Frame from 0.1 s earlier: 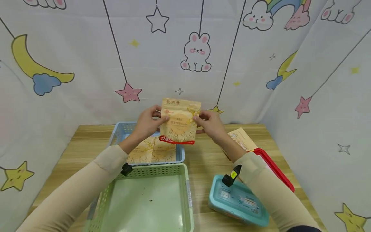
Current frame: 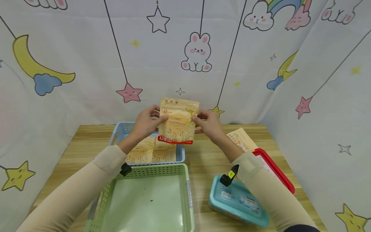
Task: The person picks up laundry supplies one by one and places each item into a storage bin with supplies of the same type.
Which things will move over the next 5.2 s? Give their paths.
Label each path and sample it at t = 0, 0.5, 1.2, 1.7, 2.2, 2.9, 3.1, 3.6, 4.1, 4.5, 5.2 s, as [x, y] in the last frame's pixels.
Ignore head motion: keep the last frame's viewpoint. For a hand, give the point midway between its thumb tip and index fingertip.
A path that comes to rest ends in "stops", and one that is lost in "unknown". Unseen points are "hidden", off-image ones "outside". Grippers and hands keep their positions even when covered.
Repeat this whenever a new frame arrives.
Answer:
yellow pouch with red bottom stripe: [178, 121] [167, 124] [157, 134] [156, 139] [156, 142] [159, 146] [160, 147] [157, 146] [156, 146] stops
left hand: [164, 116] [154, 118] [149, 129] [149, 135] [148, 139] [150, 144] [150, 146] [151, 149] [151, 151] [151, 150] [152, 141]
right hand: [190, 119] [181, 120] [175, 130] [174, 134] [171, 135] [164, 141] [162, 144] [161, 153] [160, 149] stops

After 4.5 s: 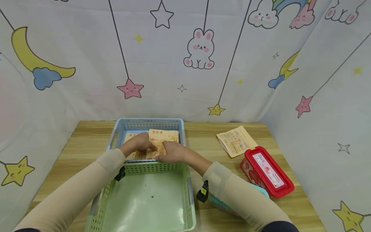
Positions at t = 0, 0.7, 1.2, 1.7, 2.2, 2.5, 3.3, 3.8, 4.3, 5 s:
left hand: [152, 148] [153, 138] [161, 138] [166, 135] [176, 130] [181, 127] [195, 123] [208, 120] [220, 126] [227, 141]
right hand: [158, 149] [159, 147] [163, 146] [176, 137] [186, 131] [193, 127] [208, 123] [221, 119] [233, 121] [234, 132]

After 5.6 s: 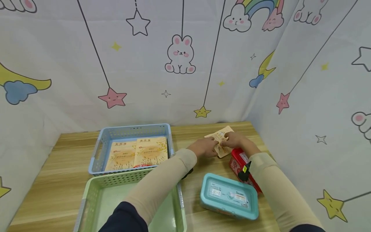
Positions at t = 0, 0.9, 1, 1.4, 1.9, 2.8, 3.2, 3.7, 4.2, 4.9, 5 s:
yellow pouch with printed instructions: [222, 141] [218, 143] [218, 143] [218, 144] [217, 144] [215, 146] [211, 145] [208, 145] [203, 143] [194, 143] [192, 143]
left hand: [214, 147] [210, 150] [210, 150] [209, 151] [209, 152] [213, 129] [209, 125] [207, 126] [200, 125] [193, 122] [192, 121]
right hand: [219, 139] [219, 138] [219, 137] [226, 138] [228, 139] [220, 128] [216, 128] [213, 128] [207, 127] [200, 122] [199, 121]

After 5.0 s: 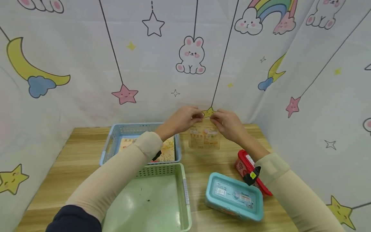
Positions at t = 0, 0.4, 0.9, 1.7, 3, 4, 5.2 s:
yellow pouch with printed instructions: [204, 133] [201, 129] [194, 123] [171, 121] [152, 120] [131, 131] [126, 145]
left hand: [200, 120] [195, 119] [189, 113] [172, 106] [144, 115] [125, 129] [128, 147]
right hand: [207, 121] [203, 118] [199, 112] [188, 107] [172, 118] [153, 129] [146, 143]

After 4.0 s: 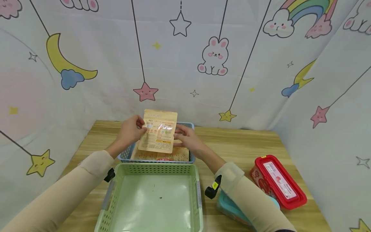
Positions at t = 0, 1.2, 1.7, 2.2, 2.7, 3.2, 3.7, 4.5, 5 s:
yellow pouch with printed instructions: [158, 131] [151, 144] [152, 145] [152, 145] [154, 145] [156, 145] [153, 146] stops
left hand: [143, 127] [145, 145] [150, 145] [152, 146] [152, 146] [153, 147] [162, 135] [181, 137] [193, 137]
right hand: [171, 129] [163, 142] [161, 145] [159, 146] [162, 145] [167, 142] [175, 138] [197, 138] [211, 138]

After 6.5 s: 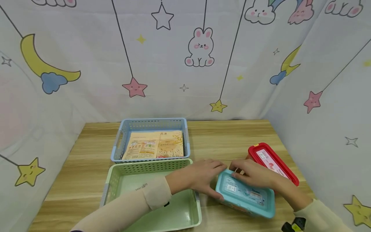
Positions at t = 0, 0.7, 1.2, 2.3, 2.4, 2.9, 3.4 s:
teal laundry pod box: [245, 194] [247, 191] [246, 191] [243, 191] [243, 191] [240, 187] [235, 184]
left hand: [221, 180] [223, 182] [223, 183] [218, 172] stops

